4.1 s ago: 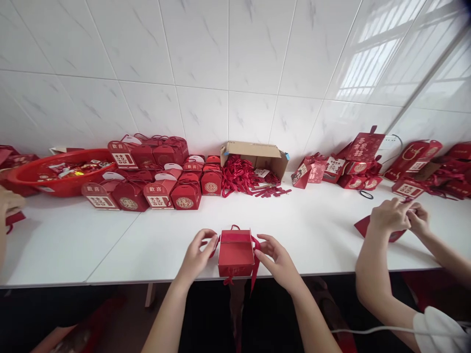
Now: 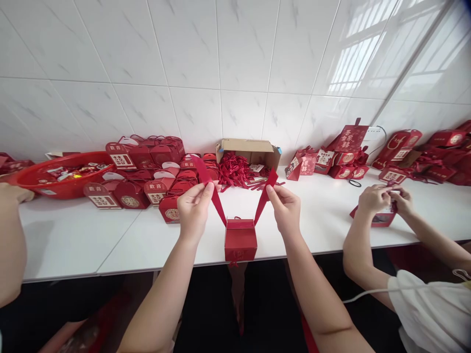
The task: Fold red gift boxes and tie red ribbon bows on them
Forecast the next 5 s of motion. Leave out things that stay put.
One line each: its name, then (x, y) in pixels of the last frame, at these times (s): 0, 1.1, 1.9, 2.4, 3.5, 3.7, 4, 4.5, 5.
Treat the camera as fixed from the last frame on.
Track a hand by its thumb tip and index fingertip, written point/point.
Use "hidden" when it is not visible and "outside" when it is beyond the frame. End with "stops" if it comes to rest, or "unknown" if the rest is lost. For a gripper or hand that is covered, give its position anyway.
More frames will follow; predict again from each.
red satin ribbon: (240, 225) (240, 225) (240, 198) (234, 200) (236, 227) (238, 229) (240, 231) (242, 232) (256, 226)
left hand: (212, 185)/(215, 181) (220, 185)/(230, 182) (237, 200)/(239, 192) (227, 195)/(234, 193) (224, 227)/(221, 222) (231, 229)/(226, 220) (232, 231)/(223, 233) (231, 234)/(216, 236) (250, 228)/(246, 214)
right hand: (268, 188)/(264, 190) (267, 183)/(264, 186) (247, 197)/(242, 197) (250, 201)/(236, 203) (264, 217)/(258, 215) (247, 228)/(244, 222) (248, 231)/(258, 242) (260, 229)/(268, 239) (265, 224)/(264, 231)

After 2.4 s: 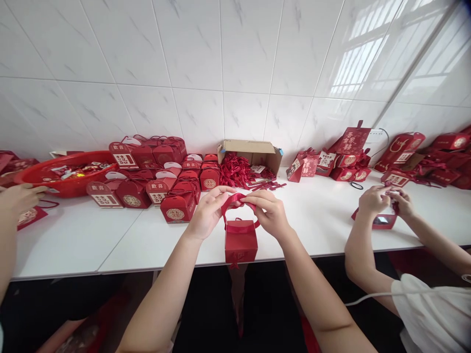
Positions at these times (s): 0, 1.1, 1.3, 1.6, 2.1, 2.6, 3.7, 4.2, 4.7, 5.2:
red satin ribbon: (236, 200) (237, 228) (240, 230) (241, 232) (243, 233) (257, 227) (239, 227) (247, 219) (243, 226) (244, 229)
left hand: (229, 195)/(236, 193) (225, 227)/(222, 222) (232, 229)/(227, 220) (233, 231)/(224, 234) (232, 235)/(217, 236) (251, 228)/(247, 215) (228, 222)/(222, 233) (247, 207)/(252, 203) (241, 228)/(241, 231) (239, 230)/(240, 232)
right hand: (251, 202)/(238, 203) (266, 218)/(259, 216) (248, 229)/(245, 223) (249, 231)/(259, 243) (261, 230)/(269, 241) (266, 225)/(266, 232) (244, 227)/(245, 229) (242, 226)/(243, 238) (246, 223)/(253, 222) (247, 231)/(244, 232)

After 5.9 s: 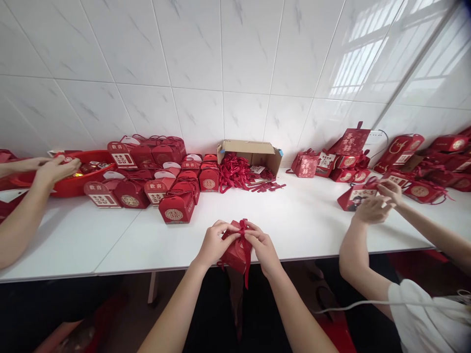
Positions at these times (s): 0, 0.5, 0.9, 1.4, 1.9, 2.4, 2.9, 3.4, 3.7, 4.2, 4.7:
red satin ribbon: (243, 233) (242, 243) (240, 238) (233, 243) (235, 244) (236, 247) (237, 243) (242, 240) stops
left hand: (238, 233)/(239, 232) (236, 237)/(239, 238) (233, 235)/(238, 238) (233, 231)/(234, 234) (237, 234)/(235, 238) (233, 240)/(232, 238) (242, 234)/(241, 235) (244, 237)/(238, 241) (243, 241)/(239, 241) (243, 240)/(237, 245) (243, 243)/(233, 248)
right hand: (245, 233)/(239, 233) (247, 245)/(245, 237) (244, 229)/(238, 223) (249, 243)/(231, 242) (249, 244)/(234, 247) (248, 242)/(234, 248) (249, 240)/(234, 249) (250, 229)/(255, 226) (254, 228)/(263, 230) (253, 229)/(262, 230) (256, 229)/(268, 238)

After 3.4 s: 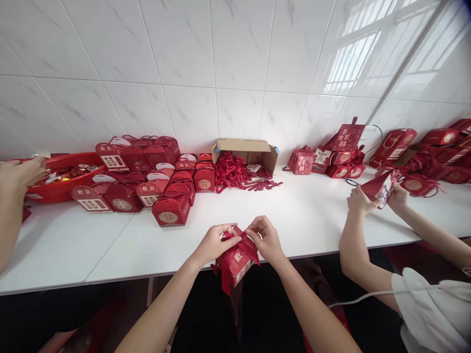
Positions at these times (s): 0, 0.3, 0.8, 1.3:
right hand: (247, 230)/(253, 227) (251, 229)/(261, 230) (251, 230)/(260, 230) (254, 230)/(266, 239)

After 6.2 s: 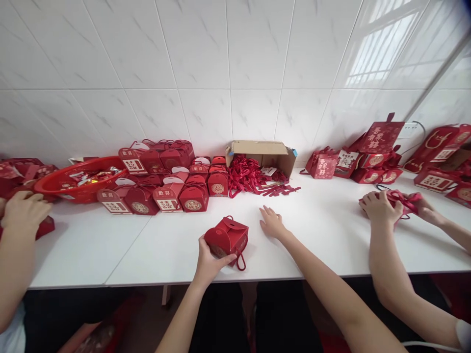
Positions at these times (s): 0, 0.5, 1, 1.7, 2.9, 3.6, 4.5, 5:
red gift box with cord handles: (227, 238) (227, 238) (228, 240) (236, 246) (237, 245) (247, 258) (246, 261) (248, 264)
red satin ribbon: hidden (256, 194) (268, 227) (354, 316) (268, 285) (278, 278) (263, 284) (249, 270)
left hand: (233, 254)/(213, 236) (233, 252)/(212, 236) (233, 253)/(213, 237) (232, 257)/(219, 229) (234, 255)/(232, 235) (245, 253)/(252, 243) (243, 247)/(244, 236) (228, 249)/(230, 242)
right hand: (263, 221)/(260, 209) (250, 206)/(252, 200) (296, 232)/(294, 229) (411, 305)/(410, 314) (266, 267)/(267, 280) (271, 254)/(274, 267) (261, 236)/(258, 239) (245, 241)/(244, 249)

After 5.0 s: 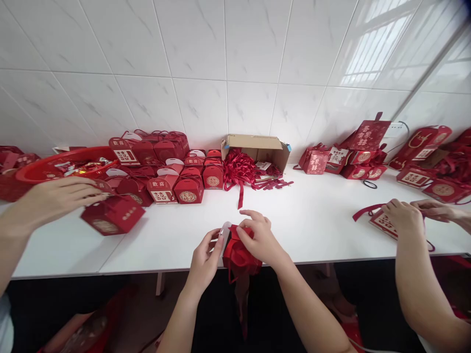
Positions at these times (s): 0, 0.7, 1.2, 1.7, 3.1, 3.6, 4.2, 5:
red gift box with cord handles: (242, 250) (242, 253) (244, 250) (245, 249) (243, 250) (243, 250) (243, 250) (245, 238)
red satin ribbon: (243, 255) (238, 254) (236, 239) (245, 239) (244, 237) (244, 240) (244, 241) (245, 229)
left hand: (223, 237)/(224, 231) (224, 231)/(227, 239) (220, 236)/(219, 242) (223, 231)/(223, 231) (228, 229)/(218, 242) (228, 229)/(218, 242) (230, 232)/(217, 242) (224, 224)/(213, 235)
right hand: (240, 229)/(238, 236) (233, 235)/(230, 242) (240, 227)/(236, 224) (259, 242)/(261, 238) (273, 235)/(266, 230) (264, 236)/(262, 254) (263, 253)/(264, 252) (267, 230)/(266, 236)

